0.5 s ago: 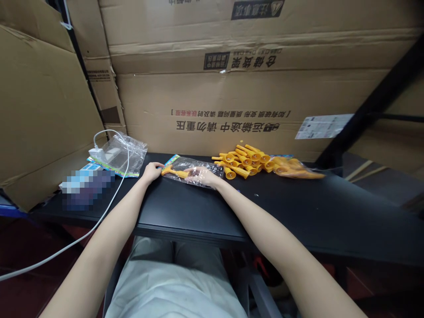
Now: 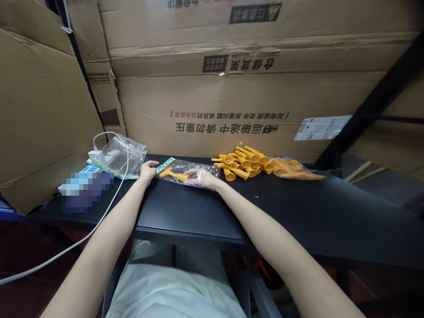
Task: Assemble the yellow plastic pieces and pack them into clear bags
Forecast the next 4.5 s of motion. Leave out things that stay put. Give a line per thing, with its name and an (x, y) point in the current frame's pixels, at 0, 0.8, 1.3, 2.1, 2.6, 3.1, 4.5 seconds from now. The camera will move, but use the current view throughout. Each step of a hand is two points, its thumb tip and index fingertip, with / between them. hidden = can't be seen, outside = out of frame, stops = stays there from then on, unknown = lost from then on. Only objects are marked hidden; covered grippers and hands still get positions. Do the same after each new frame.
clear plastic bag with blue header: (185, 171) (184, 172) (177, 166) (178, 167) (176, 169) (177, 171) (181, 175)
yellow plastic piece: (175, 175) (175, 175) (168, 170) (167, 171) (165, 173) (167, 173) (176, 179)
yellow plastic piece: (229, 174) (229, 174) (223, 168) (214, 158) (193, 171) (192, 175) (181, 168)
left hand: (156, 172)/(160, 164) (168, 171)/(172, 169) (160, 169)/(163, 168) (159, 168)/(163, 170) (157, 168)/(159, 169) (159, 169)/(160, 166) (169, 172)/(174, 168)
right hand: (185, 183)/(183, 176) (185, 178)/(181, 173) (220, 172)/(219, 169) (218, 158)/(212, 159) (199, 177)/(196, 174) (196, 179)/(194, 178) (188, 175)/(187, 164)

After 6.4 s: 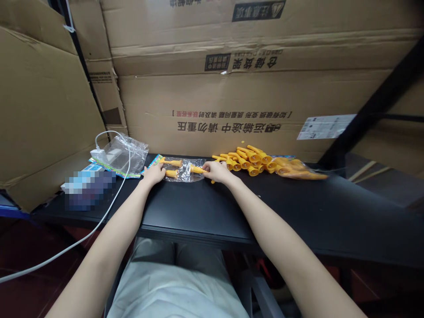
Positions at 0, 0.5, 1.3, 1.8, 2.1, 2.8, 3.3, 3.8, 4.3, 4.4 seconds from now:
yellow plastic piece: (170, 173) (171, 175) (174, 180) stops
yellow plastic piece: (173, 163) (174, 164) (178, 169) (179, 169) (179, 169) (179, 170) (178, 170) (178, 169) stops
yellow plastic piece: (198, 170) (198, 170) (196, 167) (194, 168) (193, 168) (188, 167) (182, 165) (175, 162) (178, 164) (178, 164)
left hand: (163, 169)/(166, 165) (168, 162)/(166, 163) (173, 169)/(176, 170) (173, 169)/(176, 170) (173, 169)/(175, 171) (174, 169)/(171, 160) (173, 167)/(167, 160) (173, 167)/(169, 160) (176, 169)/(171, 165) (177, 169)/(171, 165)
right hand: (205, 174)/(202, 172) (203, 174)/(203, 175) (203, 169)/(202, 172) (201, 172)/(200, 173) (200, 173)/(200, 174) (197, 172)/(193, 170) (198, 170)/(200, 168) (192, 169)/(192, 166) (193, 170)/(197, 168) (193, 170)/(197, 167)

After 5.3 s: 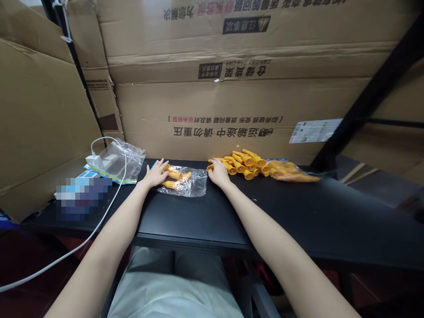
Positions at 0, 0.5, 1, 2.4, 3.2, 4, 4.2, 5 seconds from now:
clear plastic bag with blue header: (181, 180) (177, 177) (176, 177) (176, 176) (176, 177) (177, 177) (177, 177) (174, 173)
yellow plastic piece: (211, 167) (208, 171) (204, 169) (187, 171) (177, 172) (173, 169) (173, 168) (168, 167)
yellow plastic piece: hidden hidden hidden (227, 176) (227, 176) (227, 176) (227, 176) (209, 179)
left hand: (168, 172)/(169, 163) (165, 168)/(164, 161) (169, 171)/(165, 164) (170, 167)/(168, 162) (168, 164)/(166, 161) (162, 167)/(160, 160) (164, 169)/(161, 162) (158, 166)/(158, 163)
right hand: (211, 169)/(208, 162) (212, 173)/(205, 168) (212, 174)/(206, 172) (188, 177)/(187, 175) (195, 178)/(192, 180) (188, 178)/(187, 178) (188, 180)/(186, 181) (214, 173)/(210, 172)

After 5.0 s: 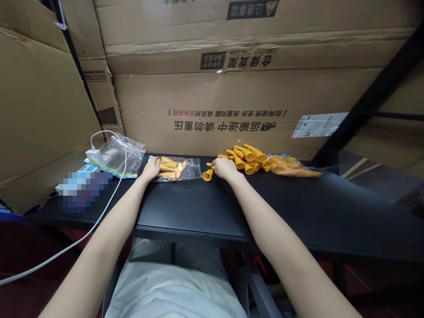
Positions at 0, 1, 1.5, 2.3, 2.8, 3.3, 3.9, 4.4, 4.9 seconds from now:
yellow plastic piece: (209, 173) (191, 168) (187, 172) (190, 175) hidden hidden hidden hidden hidden
left hand: (158, 161)/(158, 157) (160, 161)/(160, 157) (164, 161)/(164, 156) (175, 166)/(176, 163) (177, 164)/(177, 166) (166, 163)/(161, 157) (167, 162)/(164, 157) stops
right hand: (215, 168)/(211, 167) (195, 171)/(193, 170) (187, 174)/(184, 170) (191, 172)/(194, 172) (186, 169)/(186, 168) (183, 173)/(188, 168) (186, 171)/(191, 169) (185, 171)/(187, 170) (193, 158)/(194, 166)

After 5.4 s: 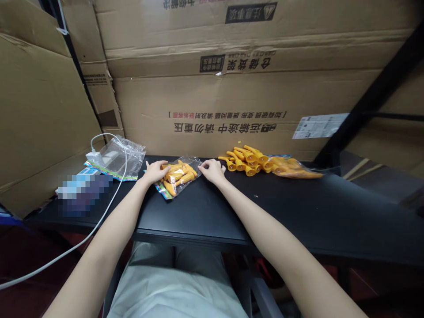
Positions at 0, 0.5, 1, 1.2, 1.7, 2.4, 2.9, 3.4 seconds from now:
clear plastic bag with blue header: (177, 177) (181, 183) (183, 185) (184, 186) stops
left hand: (169, 167)/(169, 163) (173, 170)/(170, 166) (171, 167)/(168, 170) (168, 167)/(165, 169) (169, 168)/(167, 167) (161, 171)/(165, 171) (163, 168)/(167, 173) (163, 163)/(168, 168)
right hand: (199, 167)/(201, 170) (200, 168)/(201, 170) (195, 167)/(197, 168) (194, 167)/(196, 168) (195, 168)/(198, 167) (202, 172)/(200, 173) (199, 170)/(199, 175) (181, 172)/(183, 170)

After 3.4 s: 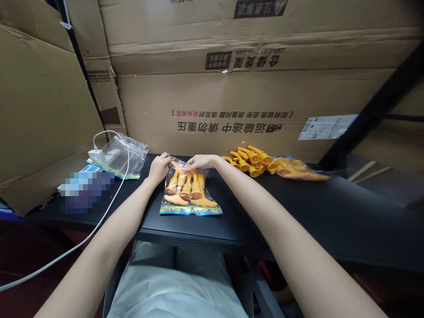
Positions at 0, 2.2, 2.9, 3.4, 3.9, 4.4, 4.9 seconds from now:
clear plastic bag with blue header: (188, 188) hidden hidden (305, 166) stops
left hand: (166, 162)/(171, 168) (166, 163)/(170, 161) (165, 163)/(171, 161) (166, 164)/(171, 162) (166, 164)/(171, 162) (159, 168)/(155, 161) (161, 167)/(155, 163)

